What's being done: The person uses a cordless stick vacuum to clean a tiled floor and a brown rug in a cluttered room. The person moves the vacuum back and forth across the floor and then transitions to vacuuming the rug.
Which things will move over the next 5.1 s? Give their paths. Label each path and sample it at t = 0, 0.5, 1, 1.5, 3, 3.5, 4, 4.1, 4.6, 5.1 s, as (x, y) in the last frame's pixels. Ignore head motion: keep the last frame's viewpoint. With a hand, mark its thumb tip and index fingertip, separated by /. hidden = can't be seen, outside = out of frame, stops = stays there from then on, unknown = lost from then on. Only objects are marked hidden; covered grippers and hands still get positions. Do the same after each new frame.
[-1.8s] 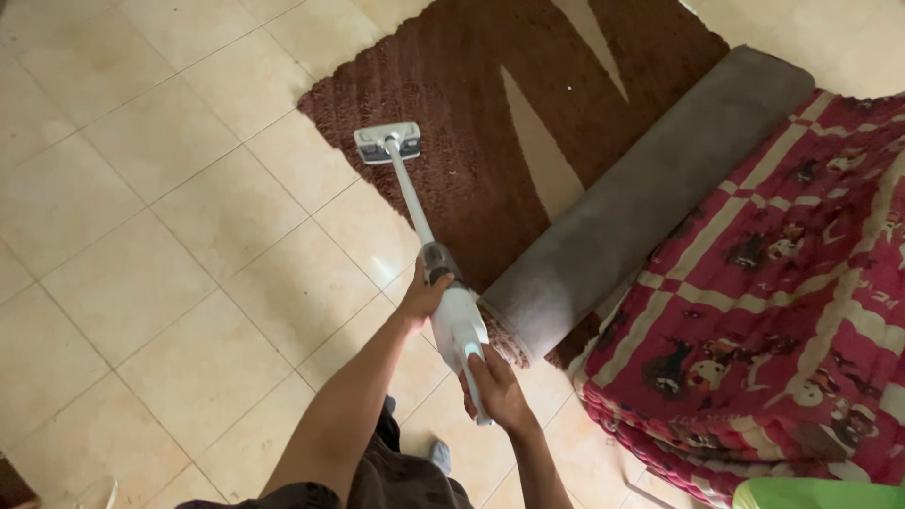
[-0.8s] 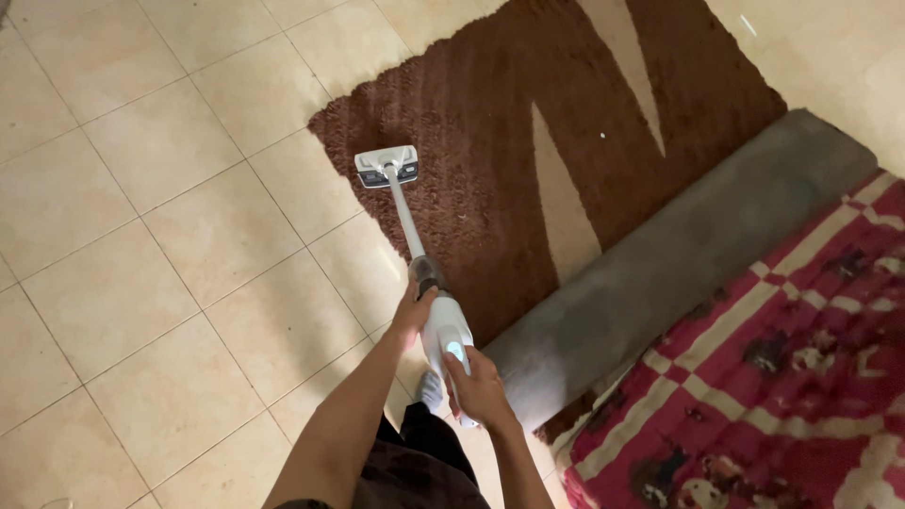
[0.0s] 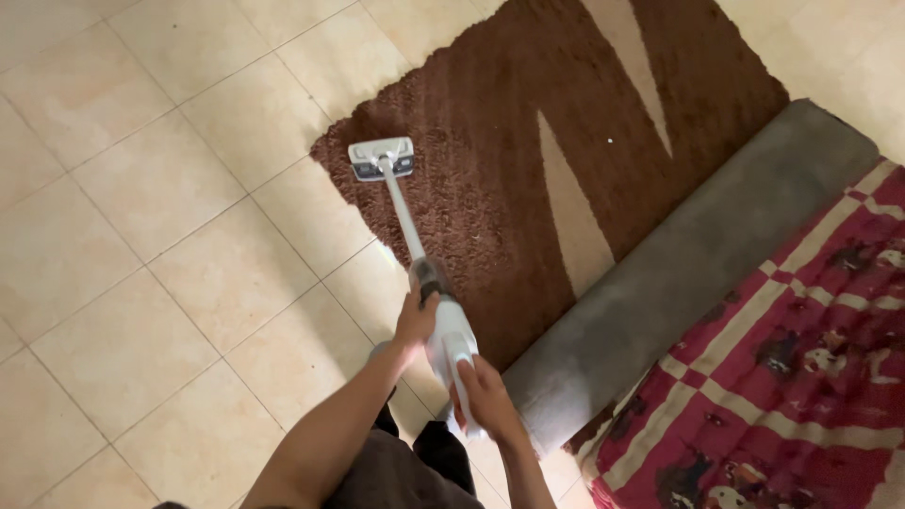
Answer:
white cordless stick vacuum: (426, 274) (414, 273) (414, 339) (400, 408) (379, 214) (337, 333) (295, 340) (295, 326) (324, 201) (365, 121)
left hand: (437, 294)/(424, 278) (408, 287)/(401, 286) (421, 346)/(401, 335) (403, 415)/(389, 390) (384, 230)/(377, 215) (345, 345)/(345, 321) (301, 359)/(305, 331) (301, 347)/(305, 319) (334, 233)/(336, 214) (367, 164)/(369, 149)
right hand: (460, 359)/(454, 377) (441, 353)/(431, 377) (430, 437)/(424, 459) outside (351, 285)/(365, 293) (272, 450)/(285, 459) (230, 444)/(223, 464) (221, 436)/(210, 458) (239, 264)/(237, 284) (296, 160)/(290, 178)

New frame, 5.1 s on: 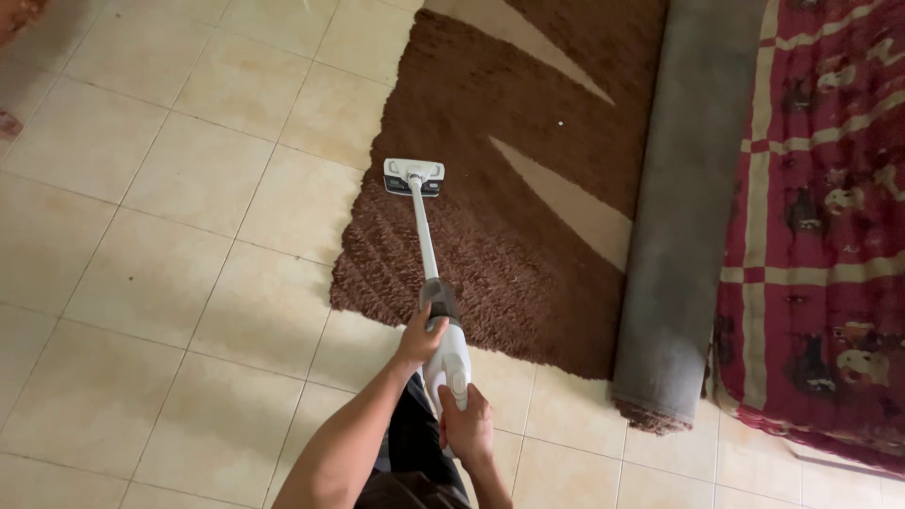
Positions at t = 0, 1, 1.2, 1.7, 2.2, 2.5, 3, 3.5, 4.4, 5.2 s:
white cordless stick vacuum: (437, 293) (425, 121) (417, 93) (415, 112) (388, 242) (361, 326) (359, 316) (402, 192) (414, 179) (313, 337)
left hand: (447, 318)/(430, 299) (430, 162)/(428, 150) (421, 135)/(418, 126) (425, 158)/(426, 155) (398, 288)/(407, 274) (376, 370)/(389, 349) (363, 355)/(374, 326) (406, 233)/(410, 216) (415, 212)/(419, 201) (309, 377)/(327, 347)
right hand: (441, 387)/(444, 403) (418, 163)/(421, 182) (405, 128)/(409, 146) (406, 155)/(417, 173) (342, 302)/(363, 323) (290, 421)/(318, 427) (288, 414)/(305, 417) (353, 238)/(360, 252) (365, 212)/(385, 230) (196, 424)/(213, 432)

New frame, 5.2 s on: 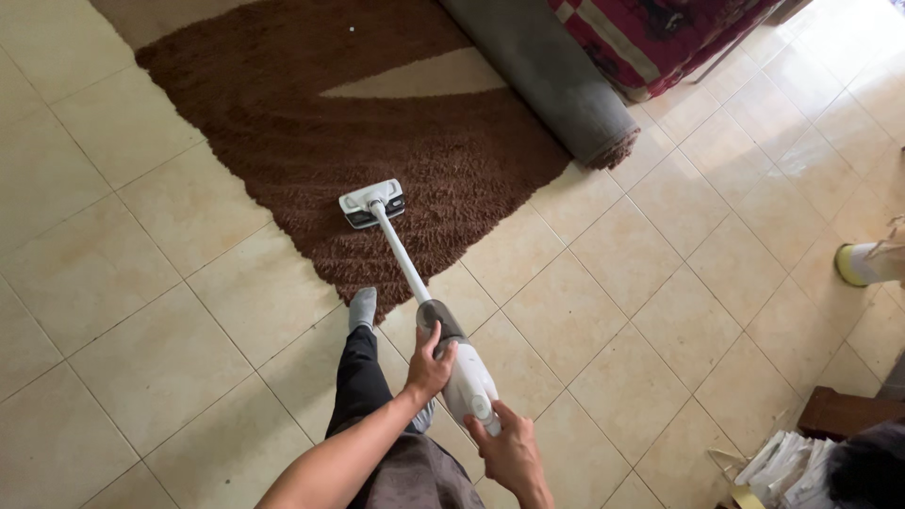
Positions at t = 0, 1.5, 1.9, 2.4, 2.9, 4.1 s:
white cordless stick vacuum: (436, 315) (338, 103) (362, 181) (379, 331) (383, 397) (399, 205)
left hand: (455, 344)/(437, 321) (365, 137)/(360, 131) (386, 208)/(381, 198) (402, 352)/(398, 329) (409, 428)/(409, 396) (402, 248)/(408, 231)
right hand: (465, 415)/(473, 412) (341, 131)/(369, 134) (356, 230)/(373, 233) (356, 434)/(383, 422) outside (341, 251)/(340, 261)

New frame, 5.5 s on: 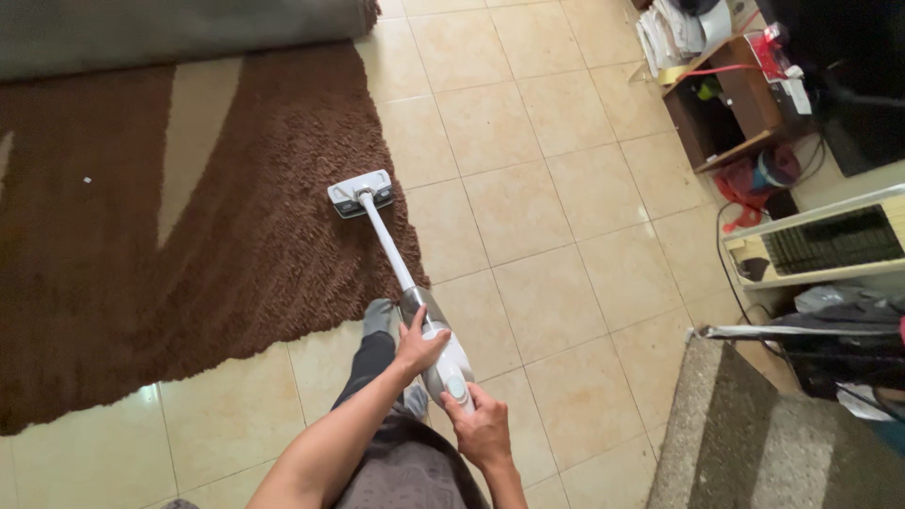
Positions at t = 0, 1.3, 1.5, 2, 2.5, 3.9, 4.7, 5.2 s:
white cordless stick vacuum: (417, 303) (322, 64) (319, 66) (311, 142) (317, 266) (267, 115) (231, 78) (225, 196)
left hand: (448, 334)/(421, 304) (354, 108)/(337, 93) (349, 111)/(335, 98) (350, 176)/(335, 162) (361, 287)/(341, 264) (307, 162)/(290, 143) (273, 121)/(262, 110) (278, 227)/(285, 226)
right hand: (445, 393)/(452, 393) (322, 101)/(331, 111) (317, 102)/(322, 116) (313, 181)/(318, 200) (325, 337)/(332, 349) (258, 163)/(266, 170) (214, 105)/(220, 126) (204, 252)/(211, 271)

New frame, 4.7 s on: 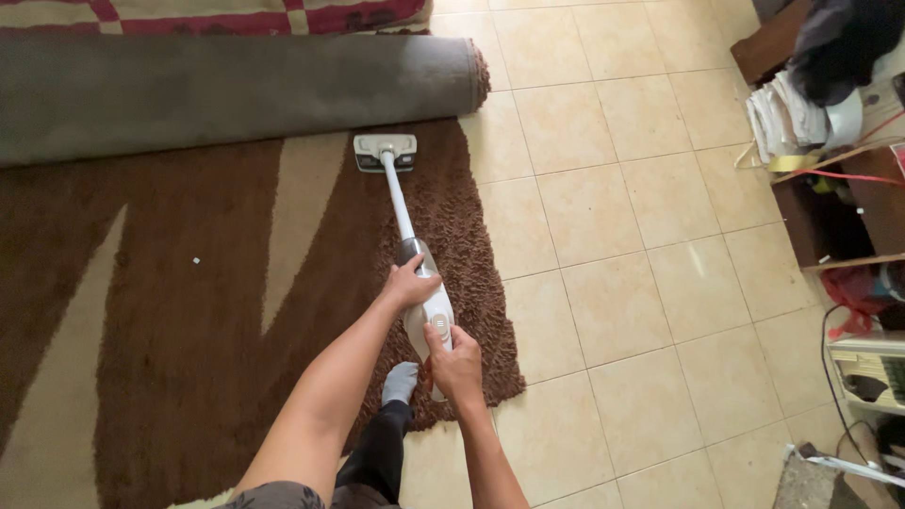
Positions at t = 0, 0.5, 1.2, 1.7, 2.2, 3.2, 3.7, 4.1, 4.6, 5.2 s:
white cordless stick vacuum: (414, 253) (416, 403) outside (421, 488) (367, 314) (320, 332) outside outside (292, 507) (253, 317)
left hand: (437, 279)/(418, 255) (445, 408)/(445, 397) outside (455, 508)/(446, 473) (399, 340)/(392, 317) (360, 346)/(358, 329) (369, 504)/(366, 466) outside (340, 507)/(334, 464) (301, 346)/(300, 317)
right hand: (427, 325)/(426, 340) outside outside outside (376, 417)/(378, 417) (318, 423)/(319, 433) outside outside outside (227, 433)/(239, 414)

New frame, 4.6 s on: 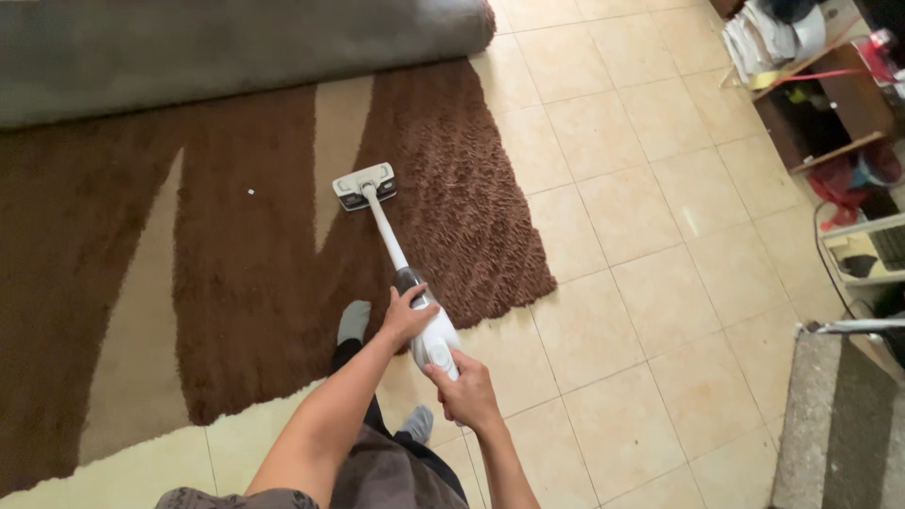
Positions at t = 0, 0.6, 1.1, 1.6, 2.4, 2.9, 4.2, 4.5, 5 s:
white cordless stick vacuum: (409, 281) (355, 150) (329, 119) (318, 213) (330, 381) (293, 304) (227, 174) (212, 253) (202, 416)
left hand: (437, 307)/(424, 284) (388, 188)/(380, 173) (362, 158)/(356, 144) (363, 241)/(357, 228) (382, 397)/(370, 371) (337, 327)/(331, 305) (276, 213)/(275, 200) (263, 283)/(265, 265) (253, 441)/(258, 408)
right hand: (427, 366)/(426, 365) (363, 202)/(365, 199) (326, 160)/(329, 168) (334, 266)/(334, 282) (347, 490)/(352, 491) (293, 397)/(297, 397) (227, 227)/(227, 239) (230, 314)/(222, 340) outside

